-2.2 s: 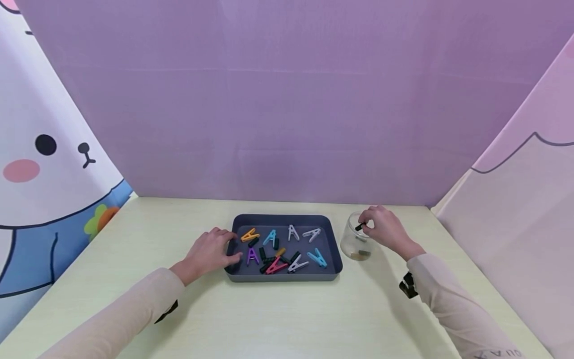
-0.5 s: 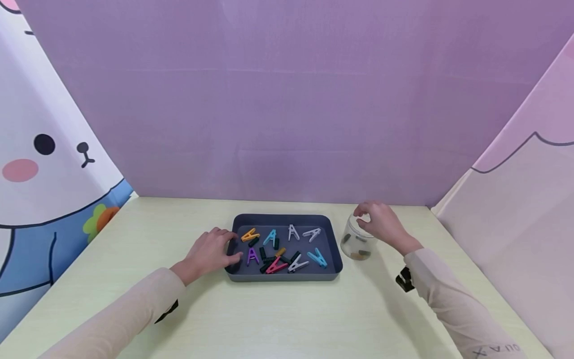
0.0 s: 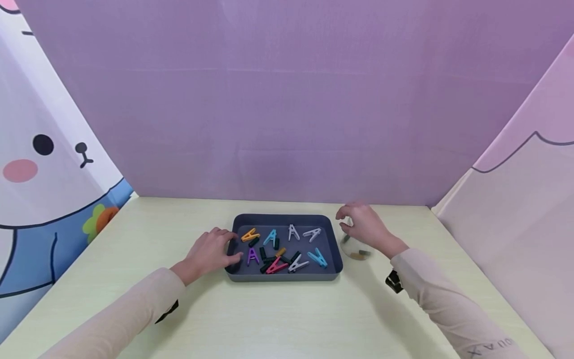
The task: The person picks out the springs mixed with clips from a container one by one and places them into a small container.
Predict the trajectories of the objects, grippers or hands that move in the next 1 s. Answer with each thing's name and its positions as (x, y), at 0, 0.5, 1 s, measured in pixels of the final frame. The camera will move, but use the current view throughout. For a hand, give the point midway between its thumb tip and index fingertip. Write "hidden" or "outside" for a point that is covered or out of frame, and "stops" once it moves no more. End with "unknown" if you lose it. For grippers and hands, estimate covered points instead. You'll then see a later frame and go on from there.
right hand: (337, 223) (319, 238) (304, 249)

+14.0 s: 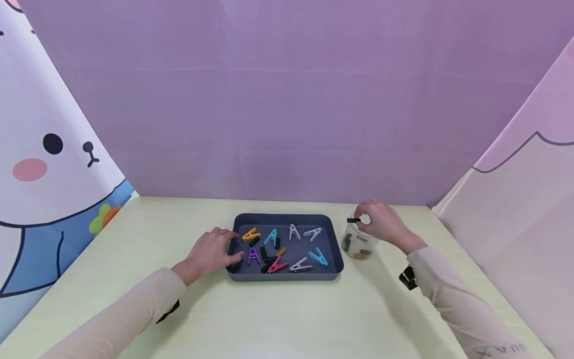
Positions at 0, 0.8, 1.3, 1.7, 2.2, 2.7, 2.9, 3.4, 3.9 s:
black spring: (353, 220) (363, 227) (360, 227) (362, 252) (362, 252) (362, 252) hidden hidden hidden
right hand: (355, 222) (366, 226) (362, 227) (361, 226) (360, 224) (345, 221) (336, 225) (318, 238) unknown

